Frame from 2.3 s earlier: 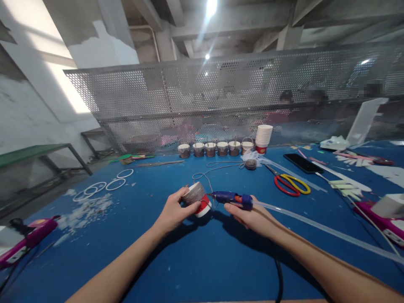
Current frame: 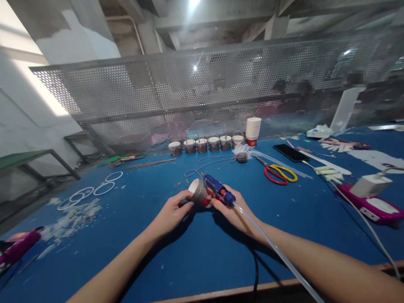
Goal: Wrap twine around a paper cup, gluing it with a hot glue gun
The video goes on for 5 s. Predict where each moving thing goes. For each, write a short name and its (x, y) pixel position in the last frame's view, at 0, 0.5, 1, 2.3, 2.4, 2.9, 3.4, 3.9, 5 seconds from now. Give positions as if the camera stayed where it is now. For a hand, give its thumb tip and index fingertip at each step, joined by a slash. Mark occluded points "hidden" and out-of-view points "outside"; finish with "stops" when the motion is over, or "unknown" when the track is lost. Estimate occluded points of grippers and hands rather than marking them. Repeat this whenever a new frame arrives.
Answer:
red and white paper cup wrapped in twine: (201, 193) (195, 196) (188, 193) (188, 193) (188, 193) (191, 196) (198, 204) (203, 211) (201, 209)
blue hot glue gun: (219, 189) (229, 184) (221, 200) (220, 200) (220, 204) (226, 190) (219, 193) (223, 190) (220, 192)
left hand: (194, 203)/(199, 206) (194, 203)/(188, 205) (188, 198)/(181, 203) (186, 201)/(181, 203) (185, 201)/(180, 204) (188, 199)/(187, 201) (197, 204)/(193, 209) (201, 211)/(195, 213) (200, 208)/(192, 213)
right hand: (213, 199)/(214, 199) (218, 191)/(222, 199) (214, 207)/(225, 216) (213, 208)/(226, 218) (212, 209)/(226, 219) (215, 201)/(220, 204) (210, 204)/(214, 203) stops

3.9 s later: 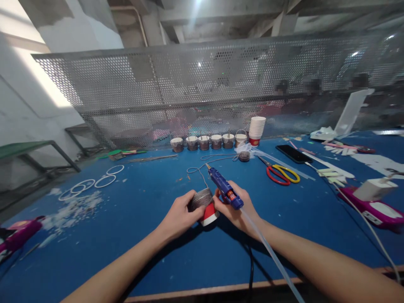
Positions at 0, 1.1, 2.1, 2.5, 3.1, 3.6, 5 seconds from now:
red and white paper cup wrapped in twine: (205, 207) (203, 205) (201, 195) (201, 193) (204, 197) (188, 181) (190, 186)
blue hot glue gun: (225, 188) (222, 190) (224, 184) (221, 187) (221, 186) (219, 197) (220, 200)
left hand: (202, 207)/(196, 209) (202, 204)/(194, 209) (189, 193)/(197, 190) (199, 199)/(197, 192) (200, 202)/(197, 201) (187, 189)/(184, 189) (188, 193)/(184, 193)
right hand: (215, 199)/(218, 196) (214, 202)/(218, 199) (212, 198)/(213, 192) (213, 197)/(217, 195) (215, 197)/(219, 195) (211, 207)/(216, 210) (213, 207)/(222, 214)

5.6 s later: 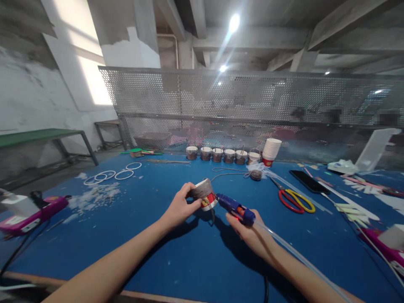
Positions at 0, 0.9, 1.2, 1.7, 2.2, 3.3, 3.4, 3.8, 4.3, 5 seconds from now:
red and white paper cup wrapped in twine: (206, 194) (205, 196) (207, 195) (211, 205) (213, 211) (214, 211) (213, 211) (213, 212) (204, 207) (193, 200)
blue hot glue gun: (235, 209) (237, 204) (245, 198) (232, 202) (234, 201) (233, 201) (233, 202) (232, 202) (244, 191) (241, 185)
left hand: (200, 200)/(197, 197) (199, 201)/(197, 198) (202, 201)/(199, 199) (211, 208)/(208, 207) (211, 213)/(209, 210) (210, 212)/(207, 211) (211, 212)/(207, 211) (207, 201)/(202, 209) unknown
right hand: (227, 214)/(237, 227) (228, 209)/(239, 226) (230, 204)/(235, 216) (222, 210)/(225, 209) (224, 210)/(228, 211) (224, 211)/(228, 211) (224, 211)/(228, 211) (223, 211)/(227, 211) (233, 196)/(237, 199) (232, 187)/(234, 184)

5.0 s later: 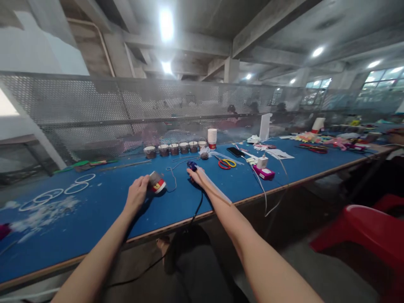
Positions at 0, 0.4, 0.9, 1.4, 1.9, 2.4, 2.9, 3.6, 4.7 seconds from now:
red and white paper cup wrapped in twine: (157, 183) (151, 183) (150, 185) (149, 184) (153, 183) (161, 175) (166, 174) (168, 179) (156, 173)
blue hot glue gun: (193, 167) (198, 168) (197, 170) (193, 171) (190, 172) (179, 166) (180, 170) (180, 172) (177, 180)
left hand: (148, 177)/(148, 187) (140, 175)/(141, 187) (139, 176)/(139, 190) (137, 179)/(140, 189) (144, 182)/(148, 184) (154, 175)/(157, 175) (162, 174)/(163, 176) (165, 181)/(168, 178) (158, 179)/(155, 175)
right hand: (187, 169)/(188, 168) (192, 170)/(193, 176) (190, 172)/(194, 177) (187, 174)/(191, 180) (183, 175)/(188, 180) (172, 171)/(173, 172) (173, 175)/(174, 174) (174, 177)/(176, 178) (172, 183)/(177, 187)

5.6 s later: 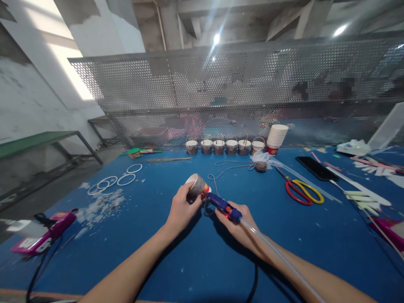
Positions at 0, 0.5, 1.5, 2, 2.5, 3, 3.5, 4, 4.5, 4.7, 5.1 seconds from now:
red and white paper cup wrapped in twine: (198, 187) (198, 188) (199, 189) (199, 189) (199, 189) (205, 197) (208, 204) (211, 207) (210, 208) stops
blue hot glue gun: (223, 207) (226, 203) (227, 203) (227, 202) (229, 200) (230, 200) (225, 202) (228, 199) (229, 197) (229, 196) (225, 201)
left hand: (199, 195)/(198, 185) (199, 196)/(199, 187) (197, 197)/(197, 188) (197, 197)/(197, 188) (196, 197)/(197, 188) (206, 200)/(205, 194) (213, 207)/(211, 202) (213, 212)/(214, 204) (212, 209)/(210, 206) (213, 208)/(209, 205) (210, 205)/(207, 207)
right hand: (217, 211)/(225, 221) (218, 207)/(227, 217) (219, 206)/(229, 217) (219, 207)/(229, 217) (221, 203)/(232, 214) (218, 208)/(220, 205) (218, 208)/(222, 209) (221, 207)/(225, 208) (221, 205)/(224, 205) (222, 204)/(225, 205) (219, 209)/(221, 208)

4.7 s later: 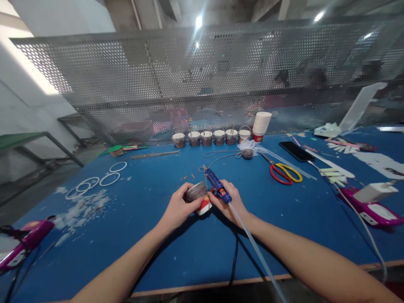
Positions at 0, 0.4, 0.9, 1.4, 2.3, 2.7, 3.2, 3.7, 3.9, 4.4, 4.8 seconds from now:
red and white paper cup wrapped in twine: (199, 198) (198, 200) (201, 200) (200, 199) (200, 197) (201, 191) (198, 187) (195, 190) (198, 191) (201, 193) (202, 193)
blue hot glue gun: (217, 185) (214, 190) (218, 188) (219, 188) (219, 183) (224, 178) (219, 181) (212, 192) (212, 190) (218, 182) (229, 172)
left hand: (202, 198)/(198, 196) (198, 196)/(196, 197) (199, 197)/(200, 197) (198, 203)/(200, 198) (194, 190)/(195, 196) (193, 190)/(195, 193) (194, 193)/(194, 185) (200, 192)/(198, 187) (202, 196)/(201, 190) (203, 200)/(200, 188) (202, 200)/(200, 191)
right hand: (211, 193)/(214, 194) (208, 199)/(210, 197) (211, 195)/(214, 196) (211, 195)/(214, 195) (209, 192)/(214, 192) (212, 182)/(212, 187) (211, 187)/(210, 187) (206, 198)/(208, 197) (206, 197)/(209, 196) (211, 189)/(214, 189) (220, 177)/(222, 179)

